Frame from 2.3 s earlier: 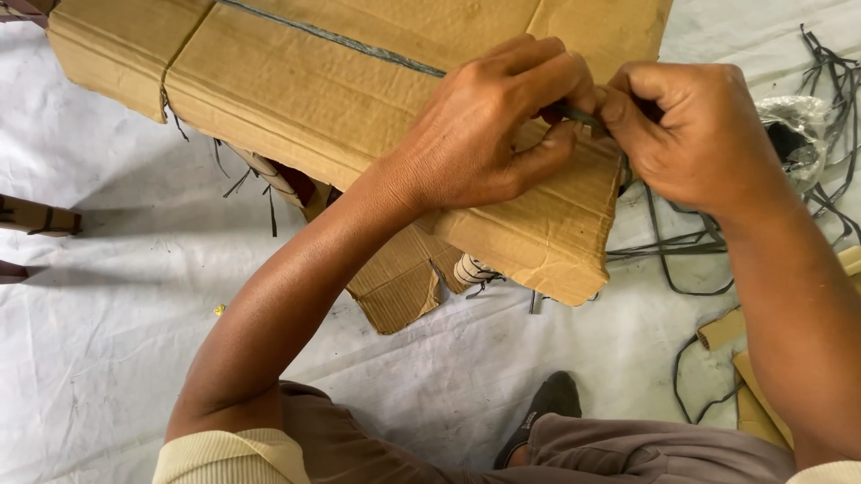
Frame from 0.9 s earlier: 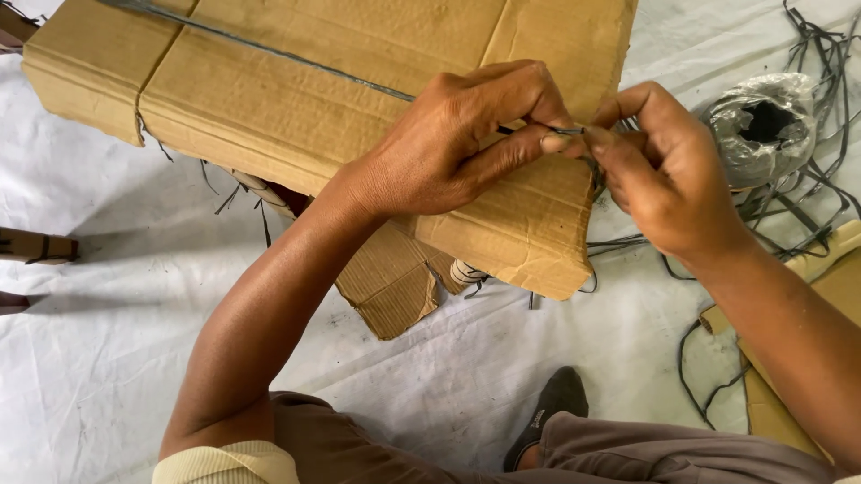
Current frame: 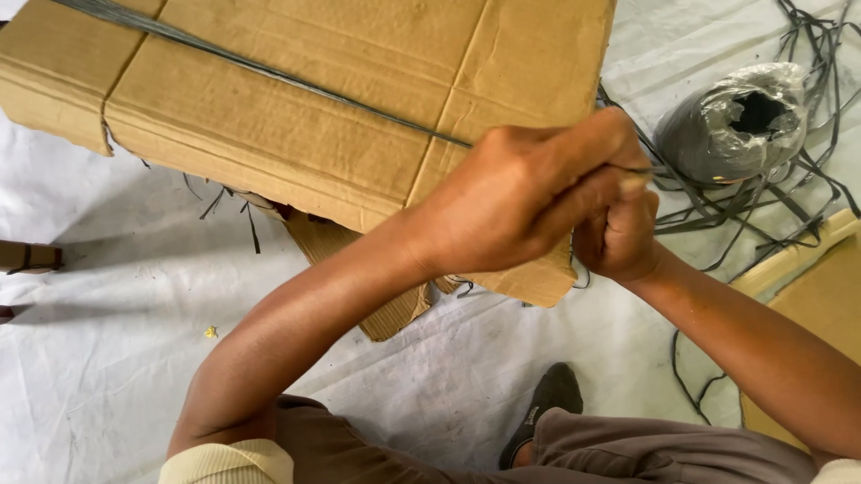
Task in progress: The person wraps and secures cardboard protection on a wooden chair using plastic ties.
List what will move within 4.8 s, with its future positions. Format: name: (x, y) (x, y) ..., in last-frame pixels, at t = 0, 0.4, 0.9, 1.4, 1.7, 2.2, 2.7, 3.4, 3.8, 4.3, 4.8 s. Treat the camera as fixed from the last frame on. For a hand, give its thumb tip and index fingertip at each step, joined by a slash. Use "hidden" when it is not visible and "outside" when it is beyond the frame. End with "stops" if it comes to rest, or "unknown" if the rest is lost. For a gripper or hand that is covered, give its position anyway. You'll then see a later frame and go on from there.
gray plastic tie: (377, 113) (368, 108) (361, 104) (355, 101) (363, 101) (363, 106) (358, 103) (364, 105) stops
left hand: (619, 176)/(618, 164) (602, 127)/(591, 127) (574, 86)/(553, 105) (551, 187)/(539, 157) (576, 180)/(558, 167) (572, 183)/(556, 169) (577, 185)/(574, 170) (573, 192)/(568, 183) (568, 184)/(560, 173) (569, 184)/(569, 169) (568, 204)/(569, 186)
right hand: (584, 189)/(577, 170) (589, 184)/(588, 155) (589, 185)/(594, 175) (582, 191)/(595, 182) (592, 198)/(609, 185) (604, 207)/(604, 179) (589, 183)/(610, 188) (608, 175)/(614, 162) (594, 195)/(593, 180) (604, 197)/(592, 195) (606, 189)/(592, 195)

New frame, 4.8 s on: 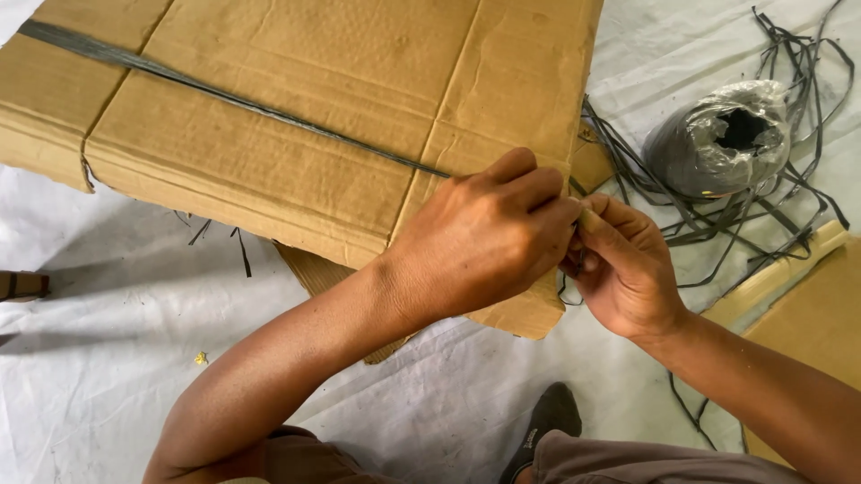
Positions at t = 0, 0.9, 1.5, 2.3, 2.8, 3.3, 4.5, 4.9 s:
gray plastic tie: (350, 141) (353, 142) (345, 143) (407, 112) stops
gray plastic tie: hidden hidden hidden hidden hidden (594, 306) (590, 283) (596, 280)
left hand: (559, 241)/(558, 224) (552, 245)/(554, 210) (560, 242)/(541, 228) (522, 343)/(521, 324) (597, 363)/(607, 347) (537, 370)/(544, 355) (422, 336)/(424, 328) (414, 341)/(416, 332)
right hand: (596, 220)/(582, 225) (563, 251)/(565, 250) (553, 259)/(549, 257) (489, 254)/(486, 246) (554, 301)/(563, 296) (597, 365)/(611, 359) (617, 314)/(605, 302) (624, 308)/(610, 293)

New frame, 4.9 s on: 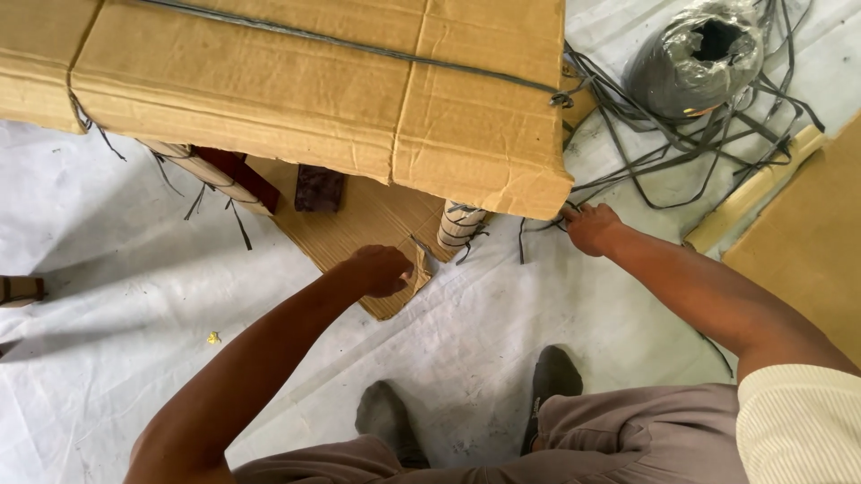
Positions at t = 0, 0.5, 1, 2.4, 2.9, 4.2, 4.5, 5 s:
gray plastic tie: (565, 215) (492, 242) (423, 261) (208, 120) (221, 116) (229, 131) (207, 133) (254, 167)
left hand: (404, 287)/(405, 280) (422, 276)/(434, 262) (413, 265)/(410, 269) (148, 104)/(181, 92) (163, 100)/(183, 93) (203, 150)/(193, 127) (260, 173)/(258, 151) (350, 224)/(346, 197)
right hand: (593, 237)/(580, 227) (511, 258)/(509, 257) (433, 261)/(432, 253) (213, 108)/(225, 117) (217, 105)/(226, 106) (301, 163)/(317, 173) (328, 184)/(328, 193) (385, 217)/(381, 219)

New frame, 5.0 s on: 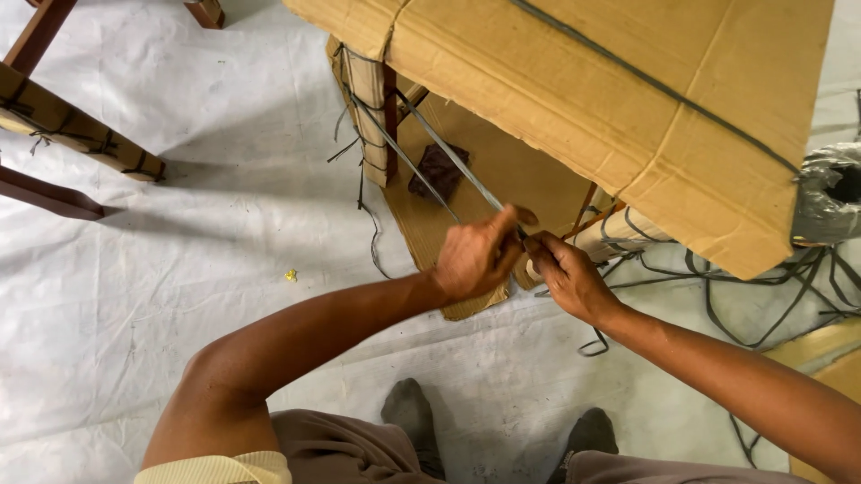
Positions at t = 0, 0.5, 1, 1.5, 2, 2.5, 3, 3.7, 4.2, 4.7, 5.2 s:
gray plastic tie: (451, 159) (492, 188) (515, 232) (559, 258) (556, 242) (497, 192) (430, 228) (454, 217) (451, 253) (352, 210) (494, 174)
left hand: (514, 243)/(526, 219) (577, 279)/(566, 266) (470, 195)/(462, 200) (562, 259)/(576, 235) (539, 231)/(543, 230) (557, 237)/(561, 235) (547, 204)/(542, 209) (575, 207)/(579, 190) (436, 177)/(433, 181) (275, 70)/(281, 70) unknown
right hand: (531, 248)/(523, 247) (573, 281)/(567, 283) (596, 282)/(587, 289) (583, 276)/(573, 281) (587, 274)/(577, 287) (589, 270)/(573, 285) (646, 264)/(639, 259) (672, 202)/(645, 179) (772, 190)/(760, 199) (838, 89)/(807, 103) (752, 105)/(752, 116)

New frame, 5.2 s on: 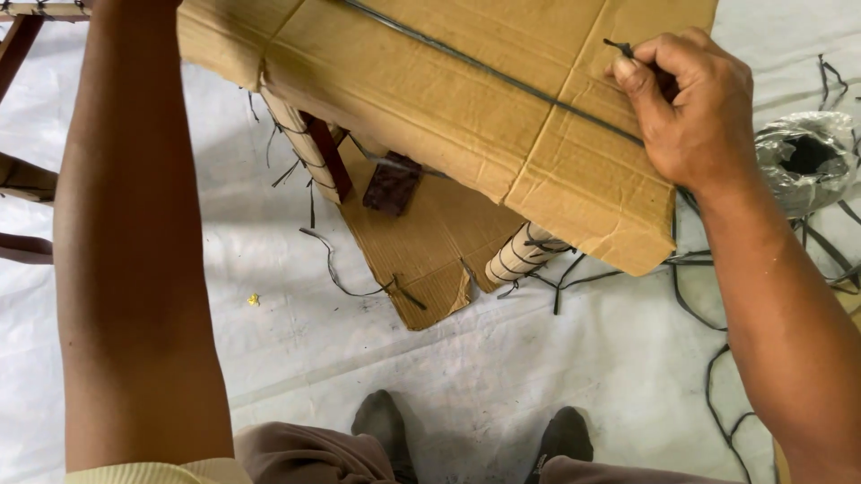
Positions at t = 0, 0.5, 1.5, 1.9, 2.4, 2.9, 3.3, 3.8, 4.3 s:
gray plastic tie: (404, 164) (655, 16) (688, 17) (693, 14) outside outside outside outside outside
right hand: (624, 66)/(630, 76) (657, 44)/(649, 53) outside/(769, 5) (764, 16)/(788, 8) outside outside (690, 17)/(688, 40) (705, 25)/(695, 70) (705, 33)/(695, 50)

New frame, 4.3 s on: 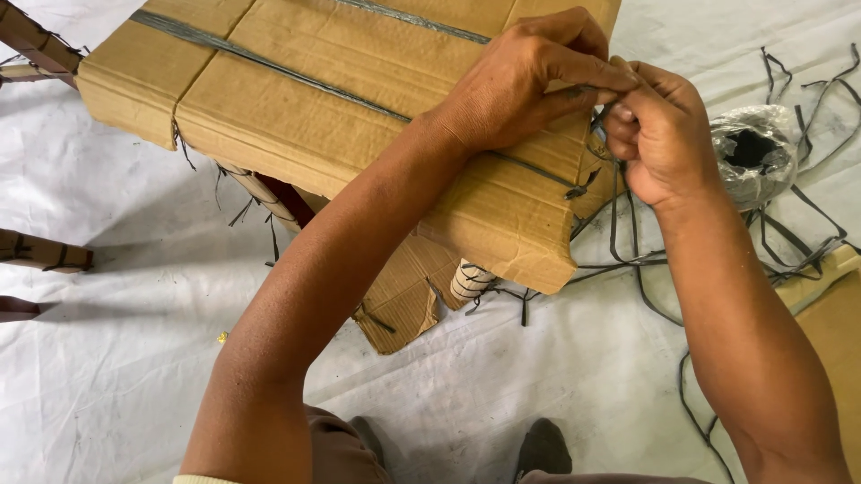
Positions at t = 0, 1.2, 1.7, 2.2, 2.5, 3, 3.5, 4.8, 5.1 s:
gray plastic tie: (451, 31) (421, 48) (440, 47) (437, 47) (436, 48) (439, 47) stops
left hand: (604, 100)/(628, 73) (591, 39)/(562, 50) (589, 115)/(577, 97) (591, 109)/(577, 98) (586, 106)/(575, 89) (588, 109)/(595, 98) (590, 111)/(584, 103) stops
right hand: (620, 74)/(612, 91) (593, 130)/(589, 131) (593, 117)/(583, 122) (601, 119)/(596, 110) (597, 133)/(599, 134) (599, 137)/(600, 123) (599, 119)/(609, 124) (599, 118)/(594, 115) (605, 118)/(596, 126)

